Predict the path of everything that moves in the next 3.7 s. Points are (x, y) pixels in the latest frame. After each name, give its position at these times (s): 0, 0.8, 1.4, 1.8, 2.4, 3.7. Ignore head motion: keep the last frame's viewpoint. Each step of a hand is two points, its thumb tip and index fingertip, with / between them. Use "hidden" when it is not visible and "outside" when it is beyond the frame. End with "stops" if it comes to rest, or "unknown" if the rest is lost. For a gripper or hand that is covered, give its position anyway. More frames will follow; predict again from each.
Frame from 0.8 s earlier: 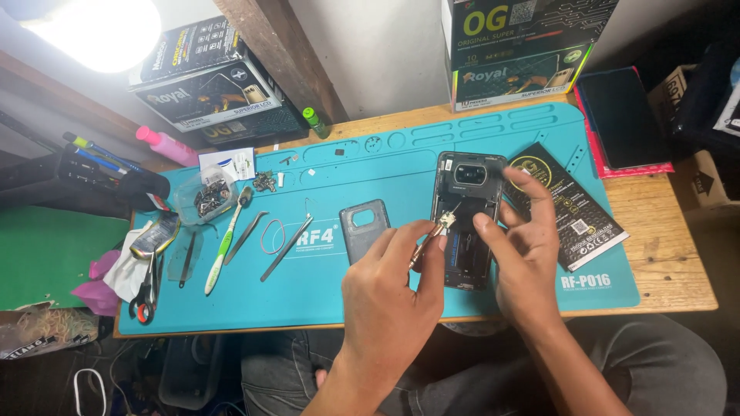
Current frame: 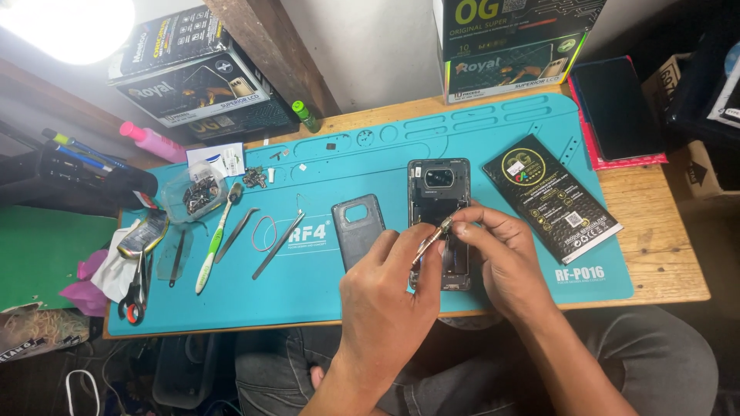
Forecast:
black smartphone with back removed: (439, 224) (439, 224) (456, 214) stops
metal precision screwdriver: (430, 243) (425, 253) (393, 241) (392, 240) (419, 252) (402, 247)
left hand: (433, 243)/(433, 230) (435, 252)/(433, 240) (398, 239)/(400, 228) (400, 237)/(400, 225) (428, 252)/(430, 238) (410, 247)/(416, 234)
right hand: (458, 225)/(452, 221) (466, 217)/(457, 214) (462, 219)/(497, 164) (456, 224)/(491, 171) (464, 217)/(455, 210) (460, 218)/(500, 149)

